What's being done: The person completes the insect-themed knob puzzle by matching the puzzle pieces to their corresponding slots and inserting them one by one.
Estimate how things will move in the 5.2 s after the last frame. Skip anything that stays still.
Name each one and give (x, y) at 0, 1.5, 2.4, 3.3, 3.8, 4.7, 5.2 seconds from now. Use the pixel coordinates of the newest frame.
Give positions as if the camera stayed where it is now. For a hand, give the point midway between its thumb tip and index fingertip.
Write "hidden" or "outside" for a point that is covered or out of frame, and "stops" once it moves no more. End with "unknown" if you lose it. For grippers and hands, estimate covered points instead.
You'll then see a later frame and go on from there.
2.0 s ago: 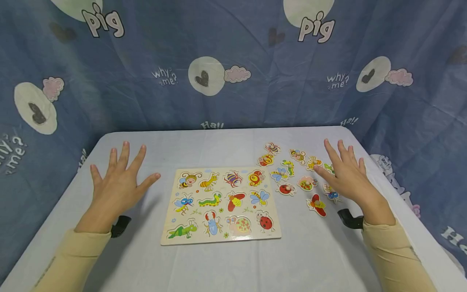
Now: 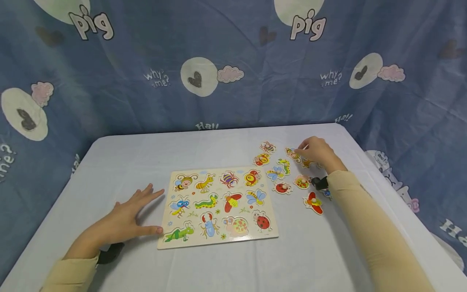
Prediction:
bee puzzle piece: (293, 154) (293, 154) (274, 151) (247, 155) (233, 159) (205, 171) (190, 177)
right hand: (291, 152) (287, 155) (269, 152) (243, 156) (228, 161) (201, 173) (188, 179)

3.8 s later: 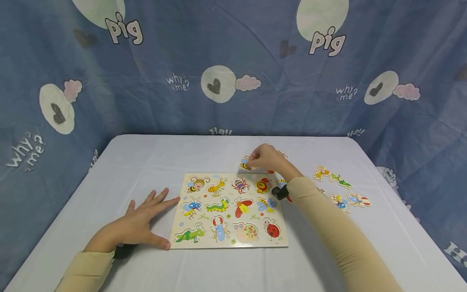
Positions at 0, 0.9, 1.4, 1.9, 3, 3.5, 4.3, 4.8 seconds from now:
bee puzzle piece: (247, 164) (220, 174) (205, 179) (195, 185) stops
right hand: (242, 166) (215, 176) (203, 181) (194, 184) (189, 185) (189, 186) (190, 186) (194, 186)

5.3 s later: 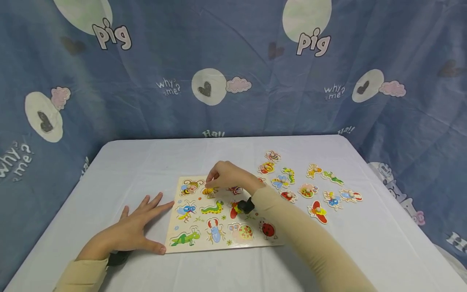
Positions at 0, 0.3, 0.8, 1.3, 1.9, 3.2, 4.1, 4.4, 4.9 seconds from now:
right hand: (200, 186) (210, 183) (228, 178) (248, 172) (281, 169) (307, 170) (306, 170) stops

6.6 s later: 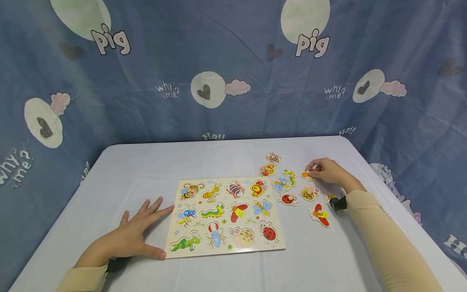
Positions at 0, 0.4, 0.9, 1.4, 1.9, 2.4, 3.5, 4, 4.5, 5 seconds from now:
orange ant puzzle piece: (309, 175) (306, 173) (301, 168) (292, 165) (283, 163) (275, 164) (259, 168) (252, 169) (244, 172) (236, 176)
right hand: (299, 172) (298, 171) (293, 167) (283, 163) (275, 162) (268, 162) (252, 165) (245, 167) (237, 170) (230, 173)

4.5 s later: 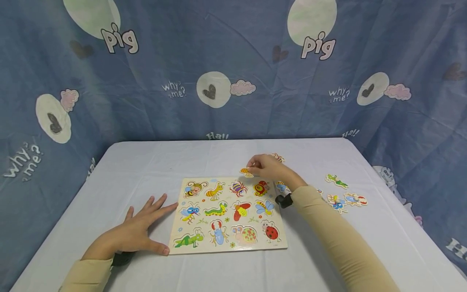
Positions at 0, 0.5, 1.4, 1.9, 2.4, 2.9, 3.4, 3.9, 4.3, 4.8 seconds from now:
orange ant puzzle piece: (247, 172) (240, 176) (226, 183) (220, 187) (216, 191) stops
right hand: (241, 170) (234, 173) (221, 179) (214, 184) (210, 188) (208, 190) stops

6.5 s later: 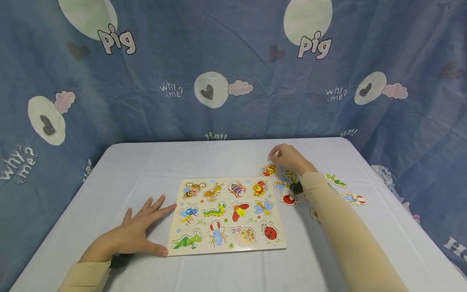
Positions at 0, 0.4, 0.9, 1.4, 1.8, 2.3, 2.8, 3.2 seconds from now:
striped spider puzzle piece: (274, 158) (274, 158) (274, 157) (275, 157) (279, 158) (285, 160) stops
right hand: (263, 159) (266, 158) (266, 158) (267, 159) (272, 159) (279, 160) stops

